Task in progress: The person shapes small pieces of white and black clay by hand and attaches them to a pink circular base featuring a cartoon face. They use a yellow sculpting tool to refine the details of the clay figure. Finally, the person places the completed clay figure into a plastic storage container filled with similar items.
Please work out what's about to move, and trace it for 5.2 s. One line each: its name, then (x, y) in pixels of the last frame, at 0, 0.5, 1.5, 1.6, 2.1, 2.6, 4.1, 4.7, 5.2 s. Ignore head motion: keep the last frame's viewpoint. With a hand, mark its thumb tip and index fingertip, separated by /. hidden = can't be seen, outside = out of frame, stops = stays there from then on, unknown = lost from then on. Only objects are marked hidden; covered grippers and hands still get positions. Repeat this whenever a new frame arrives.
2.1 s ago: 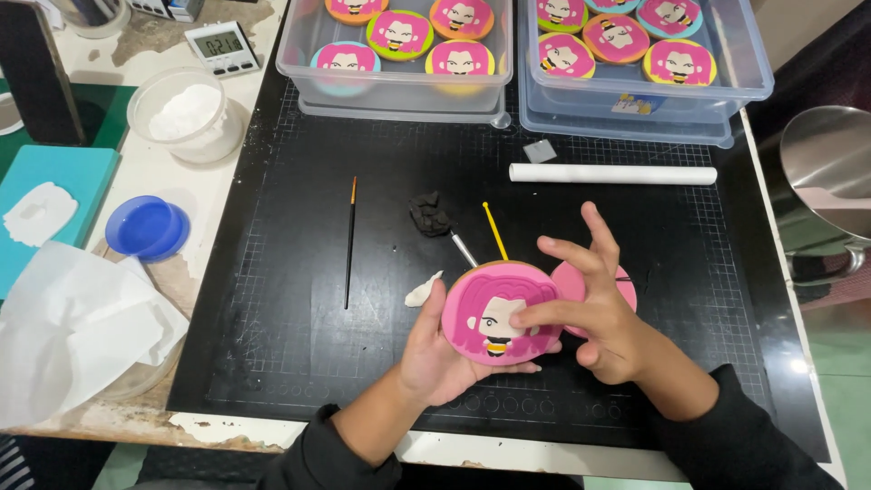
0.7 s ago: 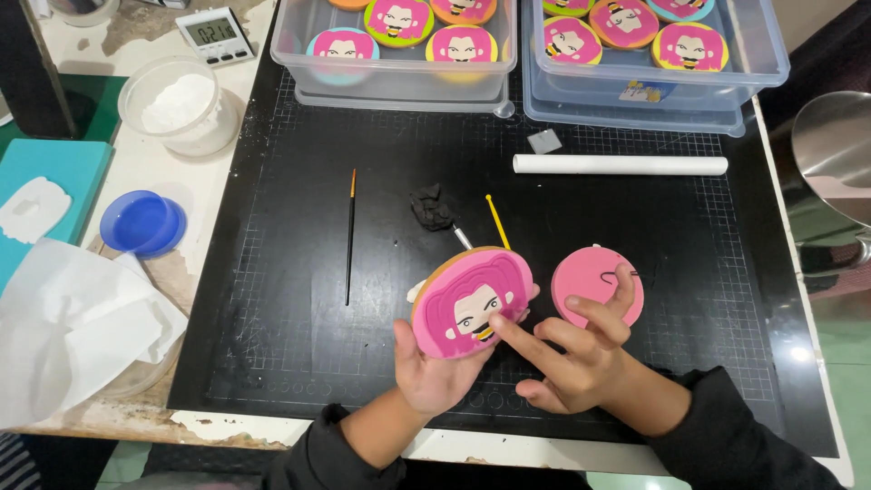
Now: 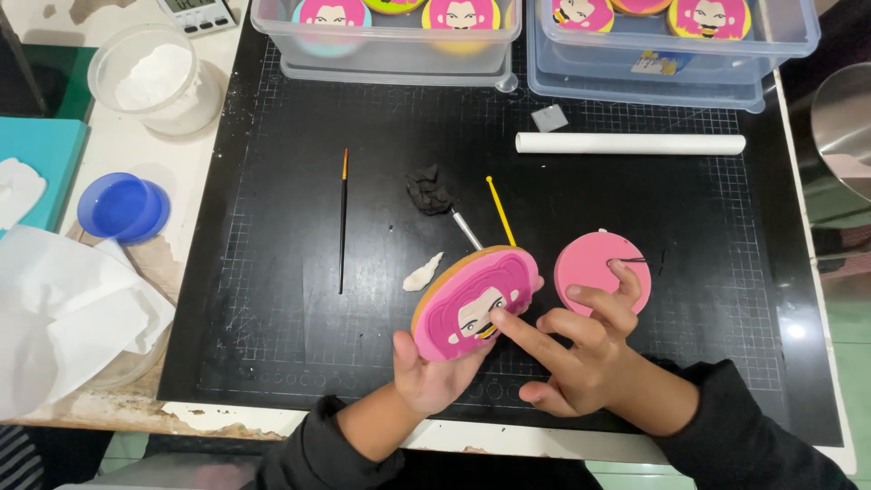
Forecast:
pink-rimmed cartoon face disc: (474, 302) (476, 306) (483, 311) (482, 311) (491, 303) (487, 288) outside (816, 6) (757, 120)
clear plastic storage container: (388, 11) (388, 11) (388, 11) (388, 11) (388, 11) (388, 11) (388, 11) outside outside
left hand: (396, 332)/(485, 276) (395, 333)/(487, 282) (390, 318)/(512, 282) (391, 317)/(504, 282) (410, 286)/(511, 271) (430, 258)/(517, 251) (479, 307)/(502, 303) (387, 83)/(394, 19) (370, 114)/(393, 91)
right hand: (533, 400)/(499, 317) (539, 403)/(498, 323) (569, 404)/(514, 345) (570, 392)/(523, 327) (554, 368)/(535, 319) (486, 345)/(469, 273) outside (728, 113)/outside (685, 211)/(805, 36)

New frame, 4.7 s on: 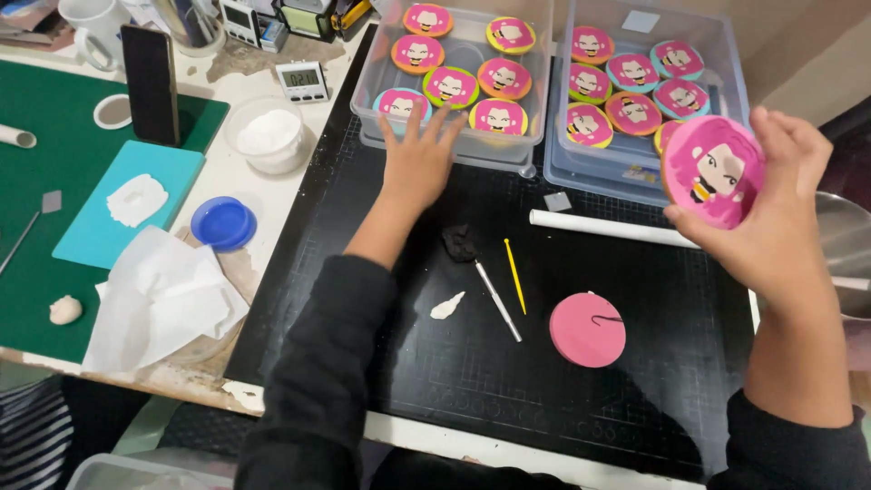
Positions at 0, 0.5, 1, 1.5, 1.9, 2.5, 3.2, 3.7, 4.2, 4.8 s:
pink-rimmed cartoon face disc: (713, 171) (708, 228) (512, 119) (443, 90) (450, 86) (457, 81) stops
yellow-rimmed blank-face disc: (510, 34) (510, 34) (510, 34) (510, 34) (510, 34) (490, 74) (505, 52) (444, 37) (423, 31) (341, 160)
clear plastic storage container: (456, 71) (456, 91) (442, 128) stops
left hand: (449, 160)/(462, 121) (432, 179)/(450, 166) (453, 235)/(449, 209) (460, 243)/(449, 206) (461, 249)/(448, 211) (460, 249)/(449, 211) (460, 248)/(450, 212) (463, 255)/(449, 212) (453, 249)/(445, 215) (308, 220)/(359, 184)
right hand: (674, 219)/(754, 111) (650, 276)/(715, 183) (506, 165)/(510, 78) (435, 116)/(437, 62) (438, 106)/(443, 53) (487, 114)/(479, 67) (505, 108)/(496, 71) (448, 65)/(479, 7) (428, 54)/(457, 10) (385, 138)/(343, 107)

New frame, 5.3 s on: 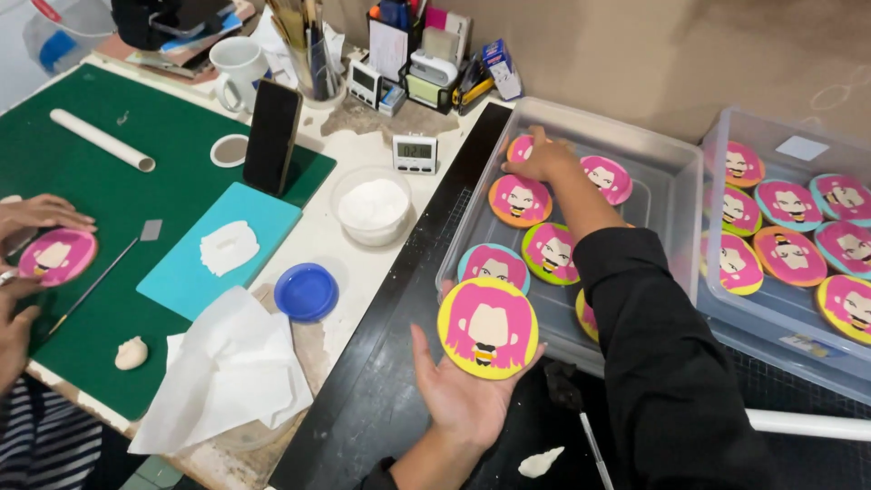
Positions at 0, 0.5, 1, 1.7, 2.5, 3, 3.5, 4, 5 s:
pink-rimmed cartoon face disc: (603, 180) (603, 180) (603, 180) (606, 185) (639, 196) stops
yellow-rimmed blank-face disc: (487, 327) (439, 317) (423, 318) (440, 326) (444, 320) (444, 318) (448, 320) stops
orange-rimmed blank-face disc: (525, 151) (584, 161) (600, 278) (606, 232) (575, 156) (522, 182) (530, 219) (559, 210) (551, 209)
orange-rimmed cartoon face disc: (520, 199) (520, 199) (520, 199) (520, 199) (520, 199) (548, 179) (551, 169) stops
green-rimmed cartoon face disc: (554, 253) (554, 253) (554, 253) (554, 253) (554, 253) (554, 253) (554, 253) (556, 221) (568, 205)
left hand: (415, 324)/(454, 284) (373, 335)/(392, 283) (349, 337)/(364, 280) (362, 338)/(383, 276) (374, 334)/(399, 278) (370, 334)/(395, 278) (369, 333)/(392, 275) (375, 339)/(397, 282) (376, 335)/(400, 280)
right hand: (500, 166)/(532, 129) (583, 161)/(595, 112) (610, 265)/(592, 236) (612, 206)/(617, 186) (571, 127)/(592, 117) (520, 148)/(533, 131) (533, 191)/(538, 176) (553, 185)/(566, 158) (553, 188)/(562, 169)

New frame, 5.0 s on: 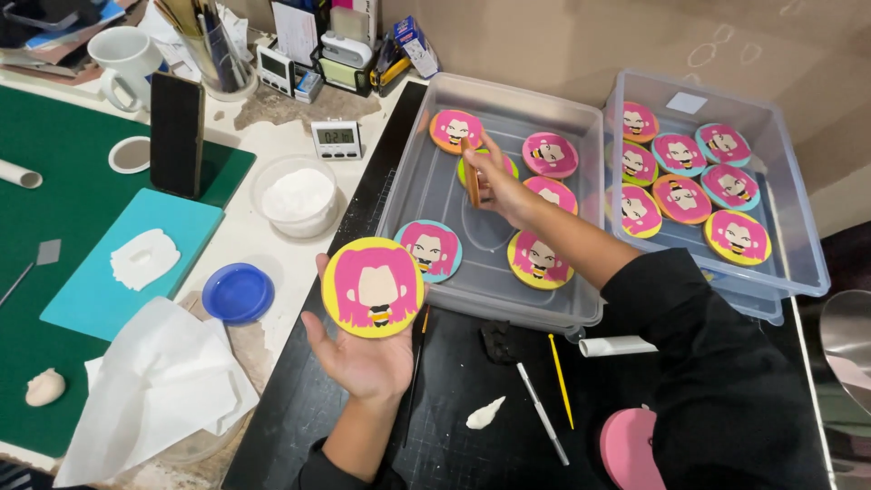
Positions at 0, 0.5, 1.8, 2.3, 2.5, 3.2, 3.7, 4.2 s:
yellow-rimmed blank-face disc: (373, 287) (371, 283) (370, 285) (372, 286) (369, 284) (368, 283) (357, 282) (345, 291)
orange-rimmed blank-face disc: (471, 173) (445, 221) (426, 192) (549, 219) (551, 235) (527, 197) (525, 222) (484, 228)
green-rimmed cartoon face disc: (489, 169) (512, 165) stops
blue-rimmed cartoon face disc: (427, 250) (427, 250) (447, 180) (459, 181) stops
yellow-rimmed cartoon face disc: (540, 259) (540, 259) (540, 259) (540, 259) (534, 258) (494, 224) (514, 211) (514, 211)
left hand: (305, 310)/(325, 255) (302, 310)/(323, 252) (301, 309)/(320, 252) (300, 308)/(319, 253) (297, 309)/(318, 253) (299, 309)/(319, 252) (288, 313)/(303, 255) (275, 325)/(307, 268)
right hand: (468, 152)/(478, 134) (446, 191)/(444, 177) (420, 173)/(427, 148) (549, 192)/(573, 179) (554, 199)/(578, 192) (539, 161)/(560, 160) (521, 224)/(552, 181) (438, 254)/(486, 194)

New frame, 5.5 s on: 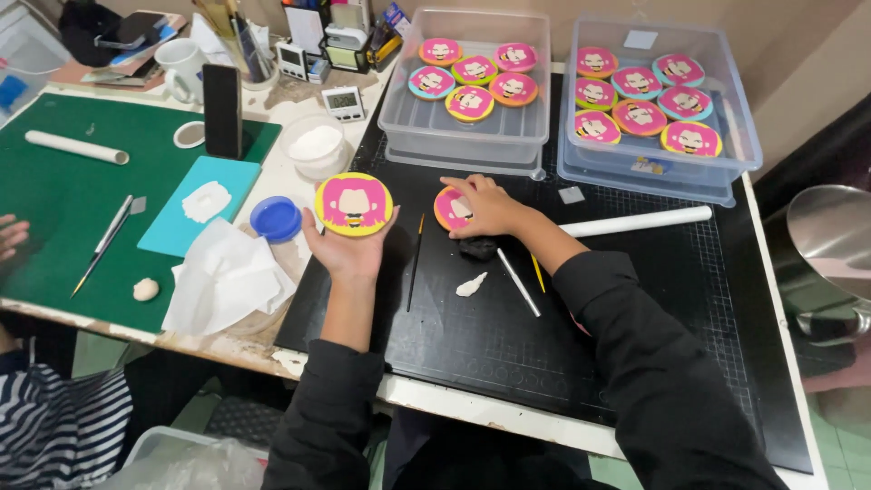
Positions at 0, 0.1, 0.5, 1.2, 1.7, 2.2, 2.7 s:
yellow-rimmed blank-face disc: (354, 204) (365, 202) (386, 191) (414, 187) (416, 197) (410, 190) (410, 190)
orange-rimmed blank-face disc: (459, 208) (462, 204) (483, 197) stops
lump of black clay: (478, 248) (478, 248) (469, 230) (472, 246) (586, 225) (660, 255) (654, 252)
left hand: (306, 211)/(328, 186) (318, 203)/(343, 183) (351, 181)/(364, 176) (397, 158)/(380, 171) (402, 175)/(375, 170) (469, 292)/(476, 270) (461, 285)/(466, 276)
right hand: (450, 237)/(445, 177) (452, 232)/(452, 174) (464, 241)/(461, 220) (474, 258)/(461, 239) (578, 240)/(570, 208) (649, 261)/(659, 242) (631, 282)/(625, 276)

